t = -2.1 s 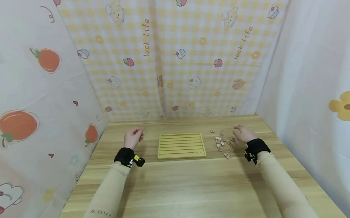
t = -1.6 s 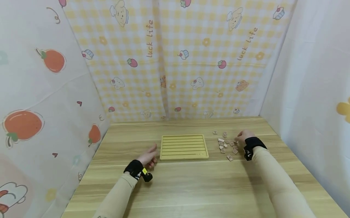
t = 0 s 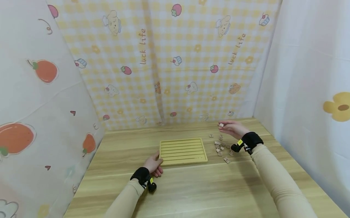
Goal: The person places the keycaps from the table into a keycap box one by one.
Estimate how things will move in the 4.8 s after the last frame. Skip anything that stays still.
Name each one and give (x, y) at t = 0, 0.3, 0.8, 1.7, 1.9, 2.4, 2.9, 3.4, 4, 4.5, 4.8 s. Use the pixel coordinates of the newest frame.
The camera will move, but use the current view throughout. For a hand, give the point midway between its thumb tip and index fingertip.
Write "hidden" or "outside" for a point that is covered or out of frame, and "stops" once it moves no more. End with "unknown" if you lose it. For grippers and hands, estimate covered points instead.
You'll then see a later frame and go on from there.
small beige keycap: (221, 125) (210, 127) (189, 132) (164, 141) stops
right hand: (220, 125) (208, 128) (187, 133) (163, 143) stops

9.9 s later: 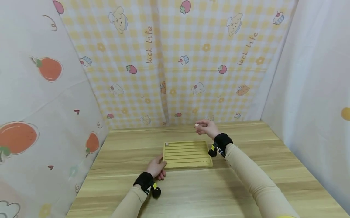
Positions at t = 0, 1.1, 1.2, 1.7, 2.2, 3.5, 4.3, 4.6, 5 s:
small beige keycap: (197, 125) (181, 135) (179, 137) (173, 141) (172, 143) stops
right hand: (194, 126) (179, 137) (177, 139) (171, 143) stops

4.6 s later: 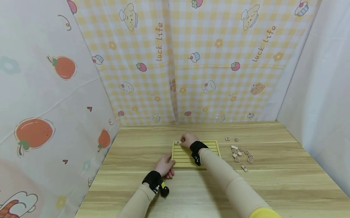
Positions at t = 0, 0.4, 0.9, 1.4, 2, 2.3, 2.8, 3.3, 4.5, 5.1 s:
small beige keycap: (227, 139) (227, 139) (227, 139) (227, 139) (227, 139) (227, 136) (217, 123) (206, 128) (187, 143) (188, 143)
right hand: (179, 144) (179, 144) (180, 144) (199, 137) (226, 140) (223, 136) (216, 121) (203, 128) (184, 145) (185, 145)

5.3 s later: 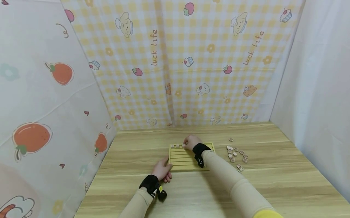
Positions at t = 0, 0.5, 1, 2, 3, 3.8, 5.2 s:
wide beige keycap: (230, 148) (230, 148) (223, 143) (210, 133) (202, 128) (197, 126) (191, 145)
right hand: (182, 147) (194, 141) (226, 149) (209, 130) (199, 126) (197, 128) (191, 147)

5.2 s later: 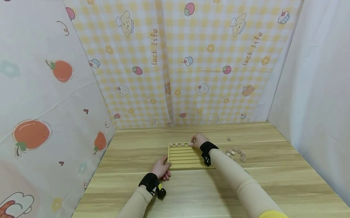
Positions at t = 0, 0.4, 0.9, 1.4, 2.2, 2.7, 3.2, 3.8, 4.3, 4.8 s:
small beige keycap: (230, 139) (230, 139) hidden hidden (211, 126) (205, 128) (199, 139) (197, 143) stops
right hand: (190, 146) (189, 145) (216, 136) (226, 139) (212, 124) (204, 128) (197, 141) (195, 144) (196, 145) (203, 141)

